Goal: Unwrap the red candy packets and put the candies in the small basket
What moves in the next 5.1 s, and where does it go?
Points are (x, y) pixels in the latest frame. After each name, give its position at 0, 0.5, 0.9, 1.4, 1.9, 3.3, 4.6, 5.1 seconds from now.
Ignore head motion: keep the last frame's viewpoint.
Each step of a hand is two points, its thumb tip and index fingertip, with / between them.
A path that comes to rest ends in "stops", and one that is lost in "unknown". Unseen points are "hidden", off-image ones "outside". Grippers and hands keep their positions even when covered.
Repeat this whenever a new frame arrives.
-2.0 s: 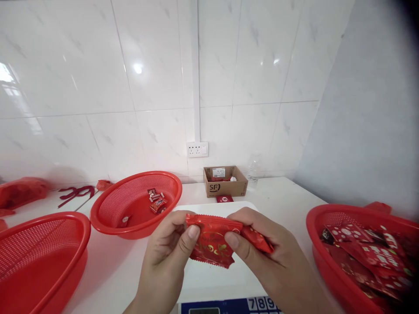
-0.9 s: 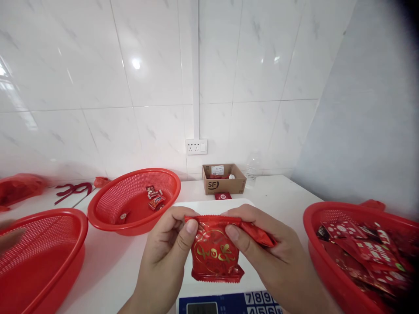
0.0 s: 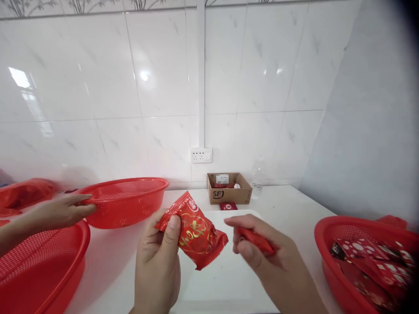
red candy packet with round gold design: (194, 232) (206, 250) (210, 249) (214, 249) (211, 246) (216, 244) (220, 234) (216, 228)
small red candy packet with gold lettering: (256, 241) (247, 252) (263, 249) (271, 246) (263, 246) (261, 256) (259, 254) (260, 245)
left hand: (174, 214)/(174, 211) (200, 225)/(202, 242) (198, 222)/(200, 247) (200, 224)/(208, 236) (219, 246)/(216, 237) (219, 240)/(227, 235) (228, 256)/(224, 259) (218, 235)/(222, 241)
right hand: (232, 234)/(223, 224) (220, 239)/(229, 263) (235, 229)/(239, 258) (245, 226)/(241, 251) (235, 233)/(229, 248) (225, 238)/(228, 260) (221, 249)/(217, 252) (228, 232)/(231, 253)

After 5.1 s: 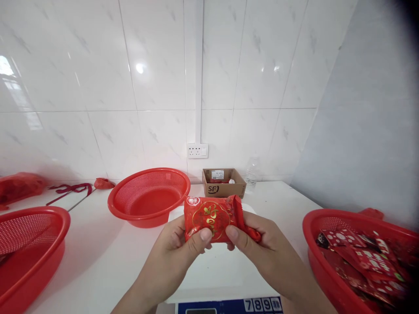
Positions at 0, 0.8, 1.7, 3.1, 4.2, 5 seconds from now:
red and white floral candy packet: hidden hidden hidden (214, 237) (201, 245) (216, 253)
small red candy packet with gold lettering: (253, 234) (256, 235) (249, 219) (237, 236) (235, 257) (241, 249)
left hand: (213, 225)/(217, 232) (217, 232)/(215, 247) (202, 208)/(192, 195) (233, 240)/(226, 236) (210, 234)/(209, 261) (207, 245)/(222, 229)
right hand: (223, 222)/(225, 242) (226, 221)/(233, 246) (232, 209)/(239, 227) (223, 224)/(211, 213) (201, 250)/(218, 269) (219, 245)/(231, 269)

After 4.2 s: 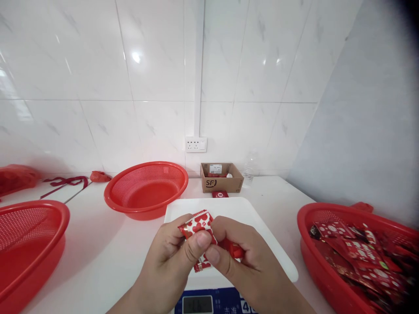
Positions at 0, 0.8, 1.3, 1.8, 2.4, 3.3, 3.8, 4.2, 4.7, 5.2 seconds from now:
red and white floral candy packet: (199, 237) (214, 245) (215, 243) (216, 242) (217, 241) (212, 229) (211, 222) (214, 227) (215, 229) (213, 230)
small red candy packet with gold lettering: (234, 249) (240, 241) (242, 237) (243, 247) (247, 248) (245, 236) (244, 234) (241, 235) (240, 239) (243, 236)
left hand: (208, 227)/(207, 254) (206, 238)/(220, 222) (213, 233)/(206, 240) (215, 235)/(234, 235) (216, 240)/(235, 233) (218, 229)/(222, 231) (211, 225)/(209, 228) (213, 228)/(214, 237) (212, 231)/(210, 249) (217, 230)/(214, 237)
right hand: (200, 243)/(215, 261) (218, 238)/(228, 261) (233, 239)/(219, 248) (216, 241)/(216, 256) (215, 232)/(225, 261) (218, 222)/(220, 244) (216, 223)/(213, 235) (218, 231)/(215, 240) (217, 236)/(221, 245) (218, 229)/(217, 240)

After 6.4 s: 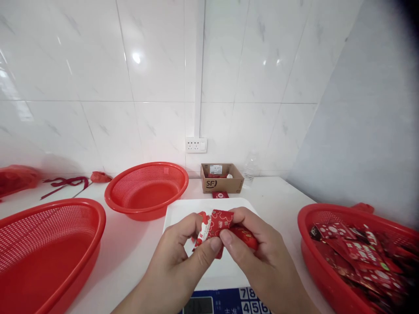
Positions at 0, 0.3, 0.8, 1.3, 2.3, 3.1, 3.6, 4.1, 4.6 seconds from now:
red and white floral candy packet: (213, 230) (214, 218) (204, 219) (213, 220) (205, 227) (208, 255) stops
small red candy packet with gold lettering: (245, 237) (255, 238) (249, 233) (245, 237) (239, 244) (221, 225) (217, 227) (221, 236) (226, 241)
left hand: (220, 234)/(218, 248) (194, 210)/(194, 210) (198, 213)/(192, 197) (215, 228)/(215, 237) (209, 224)/(205, 220) (215, 223)/(216, 241) (215, 224)/(212, 239) (216, 230)/(219, 251) (208, 233)/(217, 255)
right hand: (220, 227)/(217, 236) (225, 223)/(217, 217) (227, 220)/(219, 215) (217, 226)/(217, 238) (206, 237)/(212, 247) (220, 227)/(207, 206) (217, 226)/(221, 246) (210, 239)/(229, 254) (212, 237)/(231, 262)

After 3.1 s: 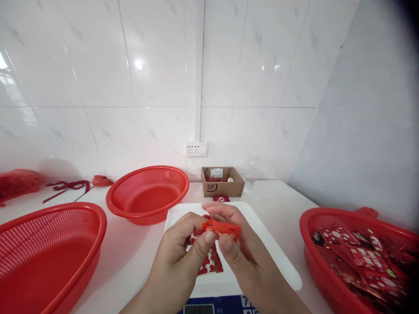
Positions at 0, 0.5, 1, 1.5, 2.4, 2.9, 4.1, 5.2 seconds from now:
red and white floral candy packet: (209, 257) (209, 257) (209, 257) (209, 257) (209, 257) (208, 261) (204, 258) (199, 244)
small red candy packet with gold lettering: (221, 229) (217, 231) (221, 241) (226, 246) (223, 240) (226, 234) (223, 236) (232, 231)
left hand: (216, 228)/(217, 245) (215, 228)/(213, 243) (217, 234)/(220, 255) (208, 237)/(218, 260) (209, 226)/(215, 250) (211, 228)/(218, 237) (209, 227)/(211, 248) (204, 222)/(200, 218)
right hand: (220, 231)/(207, 210) (217, 230)/(222, 251) (211, 243)/(229, 259) (212, 241)/(231, 266) (207, 237)/(227, 256) (215, 232)/(213, 234) (212, 235)/(234, 260) (224, 227)/(240, 256)

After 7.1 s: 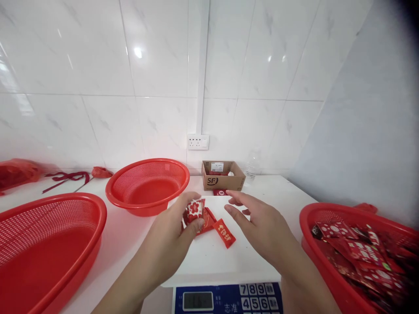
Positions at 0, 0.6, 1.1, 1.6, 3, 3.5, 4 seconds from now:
red candy packet with round gold design: (204, 221) (204, 221) (201, 213) (191, 214) stops
red and white floral candy packet: (196, 212) hidden hidden (197, 243) (179, 271) stops
small red candy packet with gold lettering: (225, 233) (225, 233) (225, 233) (218, 233) (208, 237) stops
left hand: (198, 216)/(202, 200) (200, 263)/(217, 266) (202, 236)/(210, 242) (189, 235)/(199, 241) (192, 230)/(202, 226) (195, 239)/(209, 226) (195, 238)/(210, 229)
right hand: (229, 202)/(224, 192) (226, 211)/(218, 200) (223, 212)/(214, 203) (220, 242)/(208, 235) unknown

